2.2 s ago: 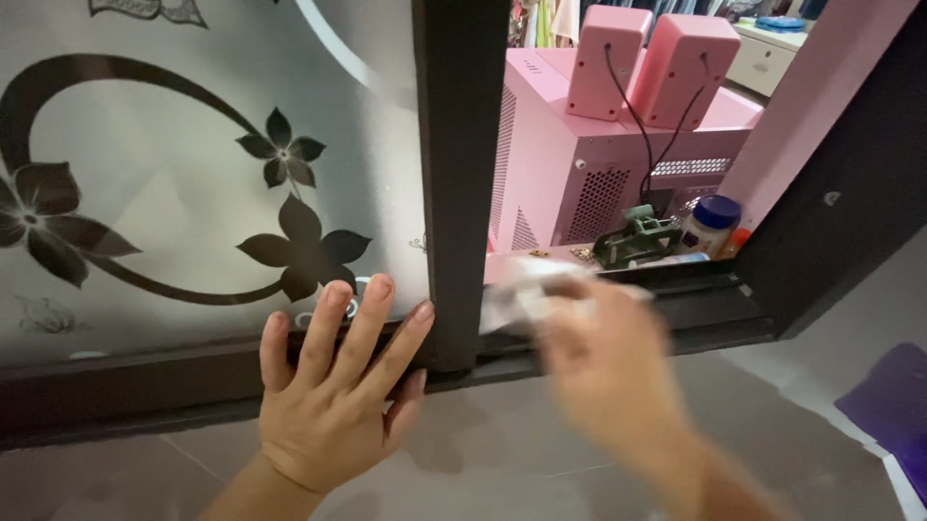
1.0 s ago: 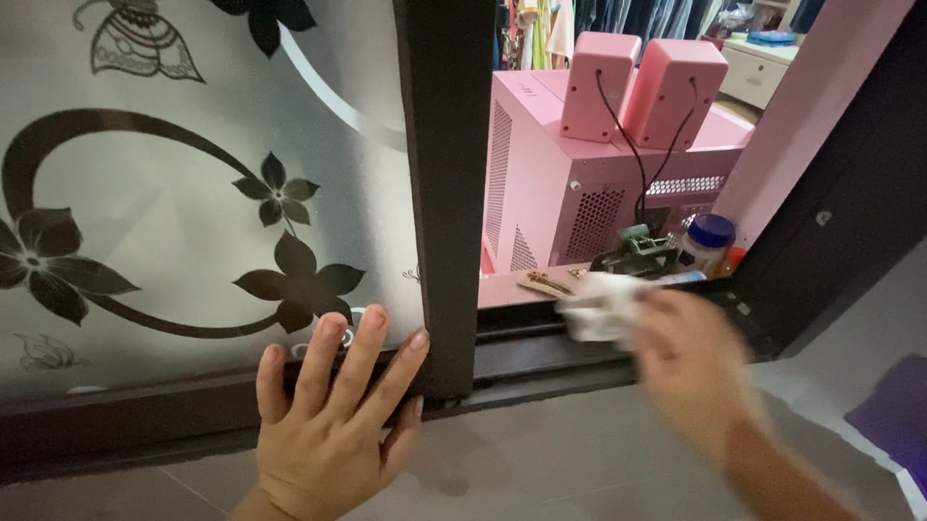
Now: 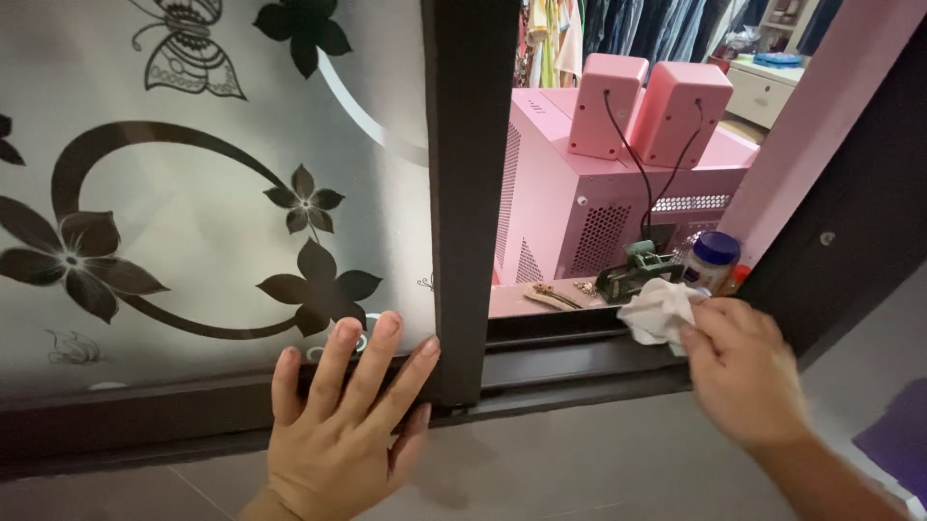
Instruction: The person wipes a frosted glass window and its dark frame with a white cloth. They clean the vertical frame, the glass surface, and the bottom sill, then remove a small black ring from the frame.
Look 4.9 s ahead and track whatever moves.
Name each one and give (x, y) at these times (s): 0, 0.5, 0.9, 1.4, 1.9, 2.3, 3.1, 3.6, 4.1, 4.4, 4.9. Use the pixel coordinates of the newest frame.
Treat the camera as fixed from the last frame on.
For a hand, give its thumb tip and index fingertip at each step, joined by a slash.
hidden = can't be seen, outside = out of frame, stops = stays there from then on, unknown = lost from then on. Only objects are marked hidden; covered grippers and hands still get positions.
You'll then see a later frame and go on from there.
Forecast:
white cloth: (659, 311) (513, 335) (638, 309) (556, 328) (548, 321) (588, 320) (535, 324) (501, 327) (670, 304) (509, 320) (662, 310)
right hand: (683, 329)/(681, 317) (551, 364)/(530, 354) (658, 335)/(652, 313) (598, 362)/(573, 336) (579, 352)/(567, 336) (621, 350)/(610, 332) (574, 357)/(562, 341) (520, 368)/(497, 350) (690, 325)/(684, 318) (528, 362)/(520, 352) (687, 328)/(674, 321)

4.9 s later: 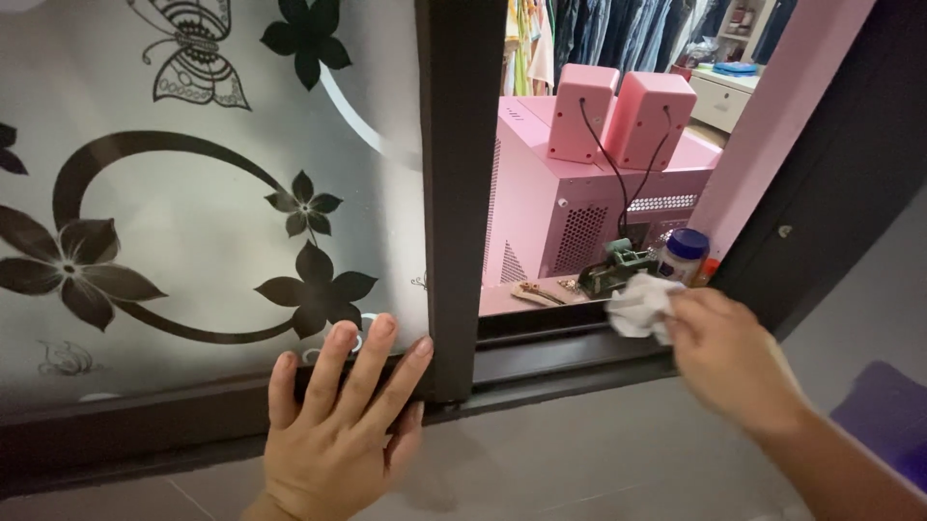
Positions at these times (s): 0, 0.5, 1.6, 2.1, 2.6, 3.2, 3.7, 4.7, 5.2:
white cloth: (643, 305) (492, 328) (612, 313) (547, 295) (452, 338) (417, 350) (86, 193) outside outside
frosted floral sliding window pane: (232, 220) (232, 220) (238, 217) (214, 215) (195, 202) (138, 179) outside outside outside
left hand: (416, 400)/(428, 341) (418, 400)/(430, 341) (418, 401)/(429, 342) (432, 400)/(437, 339) outside outside outside outside outside
right hand: (667, 322)/(654, 315) (516, 362)/(492, 342) (646, 337)/(635, 322) (568, 314)/(548, 306) (491, 398)/(485, 328) (460, 378)/(463, 313) (52, 267)/outside unknown

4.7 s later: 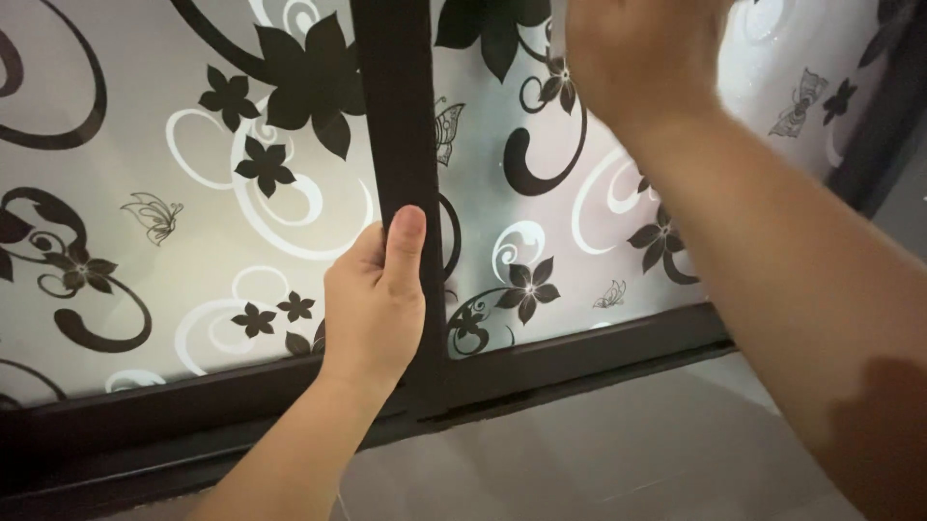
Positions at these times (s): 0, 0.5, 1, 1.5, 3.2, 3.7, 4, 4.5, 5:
white cloth: (612, 139) (529, 122) (566, 299) hidden (715, 304) (717, 306) (710, 302) (714, 311) (667, 372)
frosted floral sliding window pane: (181, 210) (181, 210) (181, 210) (181, 210) (251, 187) (227, 179) (266, 189) (334, 206) (414, 211)
left hand: (409, 210)/(378, 283) (410, 215)/(380, 286) (409, 211)/(377, 286) (418, 213)/(389, 284) (285, 225)/(310, 235) (221, 216)/(123, 141) unknown

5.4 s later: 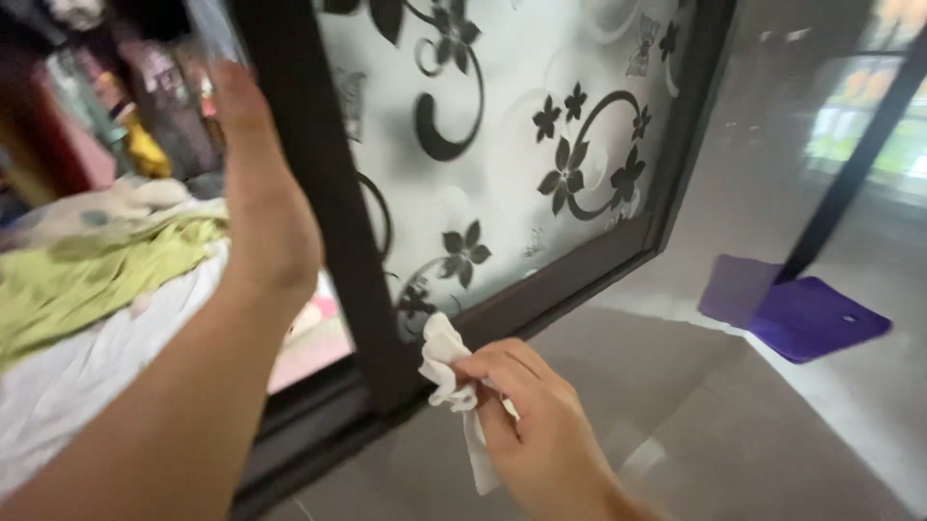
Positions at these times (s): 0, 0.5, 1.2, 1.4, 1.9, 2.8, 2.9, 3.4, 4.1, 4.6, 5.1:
white cloth: (453, 376) (289, 418) outside (94, 494) outside (226, 458) (251, 442) outside outside (261, 453) outside
frosted floral sliding window pane: (311, 188) (352, 273) stops
left hand: (216, 79)/(256, 26) (234, 117)/(289, 79) outside/(16, 510) outside outside outside/(18, 474) outside/(22, 476) outside outside outside outside
right hand: (490, 389)/(456, 372) (329, 433)/(296, 411) outside outside/(90, 502) outside (232, 465)/(232, 470) (252, 454)/(256, 453) outside outside (276, 464)/(265, 458) outside

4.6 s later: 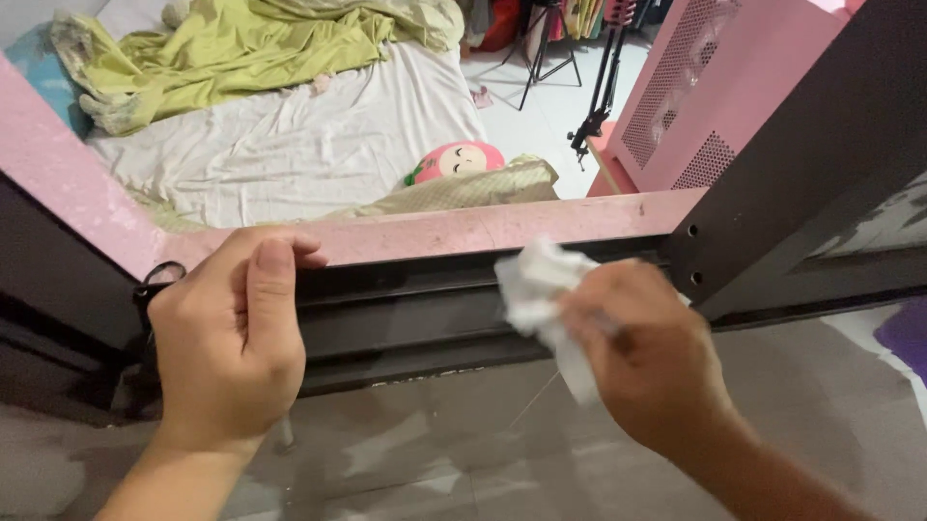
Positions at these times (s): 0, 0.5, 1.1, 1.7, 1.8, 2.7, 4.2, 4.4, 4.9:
white cloth: (553, 297) (357, 292) (613, 279) (534, 289) (550, 278) (203, 304) (199, 321) (102, 329) (278, 329)
left hand: (269, 245)/(313, 253) (248, 249)/(295, 262) (273, 261)/(305, 275) (280, 271)/(301, 266) (230, 354)/(240, 319) outside outside outside outside
right hand: (568, 315)/(557, 303) (341, 334)/(304, 321) (536, 301)/(545, 289) (532, 319)/(490, 295) (556, 303)/(532, 283) (183, 388)/(160, 357) (181, 412)/(142, 345) (70, 420)/(57, 385) (263, 375)/(257, 351)

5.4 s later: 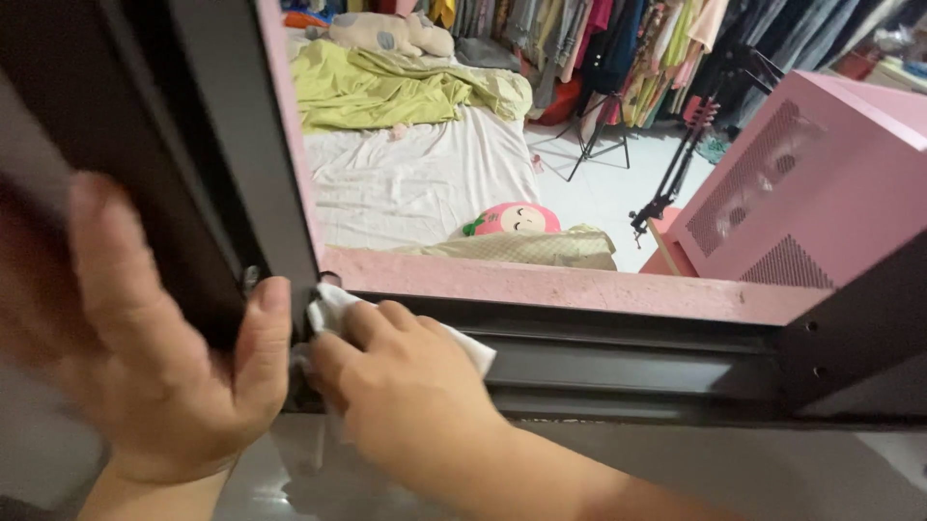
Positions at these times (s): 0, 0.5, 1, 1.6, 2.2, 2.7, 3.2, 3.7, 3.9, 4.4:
white cloth: (369, 326) (595, 357) (445, 345) (435, 331) (695, 351) (468, 357) (638, 368) (667, 364) (666, 363) (387, 342)
left hand: (271, 290)/(101, 200) (289, 280)/(102, 204) (264, 278)/(102, 197) (271, 292)/(104, 207) (270, 292)/(93, 199) (259, 294)/(73, 195) (275, 297)/(84, 202) (278, 293)/(106, 201) (271, 287)/(104, 199) (302, 291)/(75, 186)
right hand: (325, 384)/(332, 368) (576, 391)/(584, 387) (422, 393)/(415, 379) (437, 381)/(419, 352) (695, 374)/(684, 372) (407, 447)/(429, 372) (617, 381)/(618, 397) (662, 399)/(652, 381) (648, 394)/(645, 383) (366, 396)/(367, 397)

